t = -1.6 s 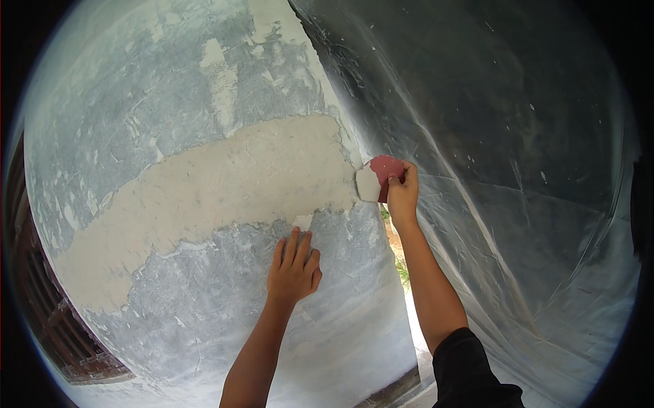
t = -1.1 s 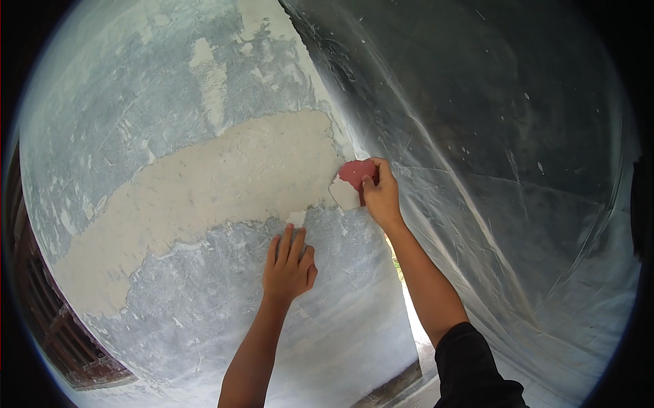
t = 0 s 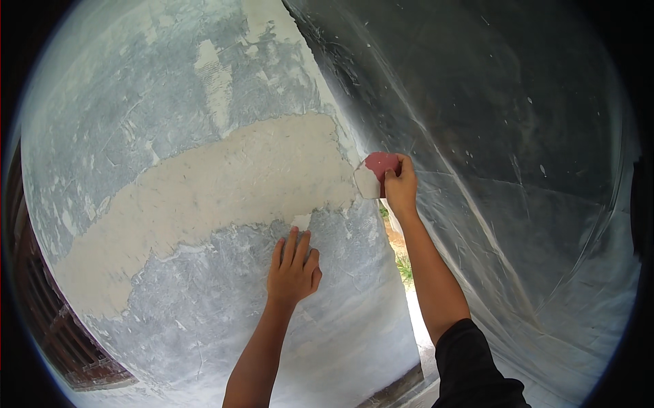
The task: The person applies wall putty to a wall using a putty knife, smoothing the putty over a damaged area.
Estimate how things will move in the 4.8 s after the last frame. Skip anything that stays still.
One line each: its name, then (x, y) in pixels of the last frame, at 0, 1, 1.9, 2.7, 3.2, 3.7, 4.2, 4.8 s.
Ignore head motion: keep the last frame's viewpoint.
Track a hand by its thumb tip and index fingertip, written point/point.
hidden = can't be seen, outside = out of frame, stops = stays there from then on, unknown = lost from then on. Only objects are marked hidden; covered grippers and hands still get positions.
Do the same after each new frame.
red putty scraper: (376, 174) (380, 189) (379, 186) (363, 177) (381, 177) (363, 188) (388, 189) (403, 233)
right hand: (385, 171)/(388, 159) (392, 183)/(397, 172) (389, 182)/(393, 170) (380, 171)/(383, 159) (390, 171)/(393, 161) (377, 180)/(377, 169) (401, 184)/(405, 175) (416, 233)/(420, 227)

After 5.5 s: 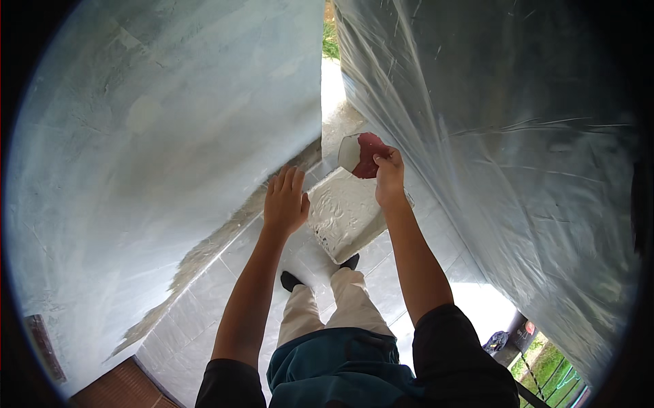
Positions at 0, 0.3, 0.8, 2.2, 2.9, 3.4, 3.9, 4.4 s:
red putty scraper: (361, 155) (375, 215) (382, 240) (355, 238) (352, 232) (352, 237) (342, 234) (311, 168)
left hand: (302, 194)/(300, 172) (311, 237)/(309, 217) (330, 255)/(330, 236) (315, 262)/(315, 244) (313, 265)/(311, 248) (312, 271)/(310, 253) (300, 259)/(298, 241) (250, 202)/(243, 179)
right hand: (374, 153)/(377, 145) (382, 216)/(386, 209) (389, 244)/(392, 239) (361, 239)/(365, 232) (359, 234)/(362, 226) (358, 236)/(361, 226) (352, 231)/(351, 225) (323, 174)/(323, 159)

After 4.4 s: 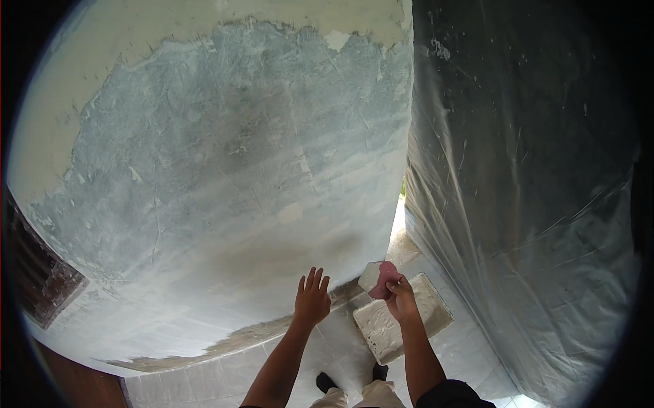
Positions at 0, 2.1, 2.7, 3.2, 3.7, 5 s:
red putty scraper: (379, 278) (140, 94) (153, 114) (124, 45) (118, 58) outside
left hand: (326, 296)/(325, 278) (136, 157)/(129, 152) (137, 162)/(121, 156) (139, 163)/(134, 147) (138, 164)/(132, 157) (136, 162)/(131, 155)
right hand: (387, 283)/(389, 274) (155, 120)/(128, 102) (163, 139)/(139, 120) (145, 29)/(124, 17) (138, 33)/(118, 8) outside

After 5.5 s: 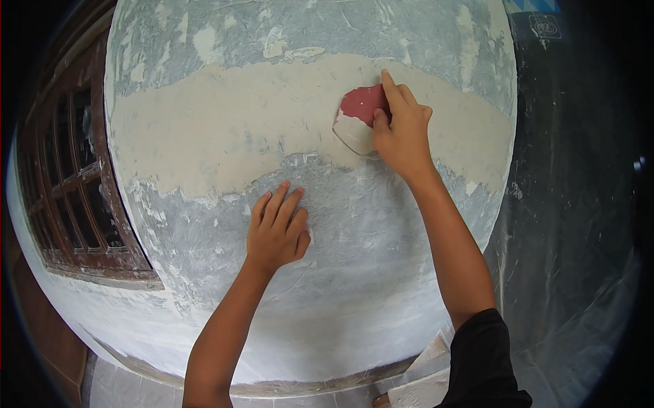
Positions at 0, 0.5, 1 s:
red putty scraper: (360, 118) (346, 132) (383, 115)
right hand: (376, 119)/(378, 78) (372, 126)/(376, 86) (404, 114)/(415, 79)

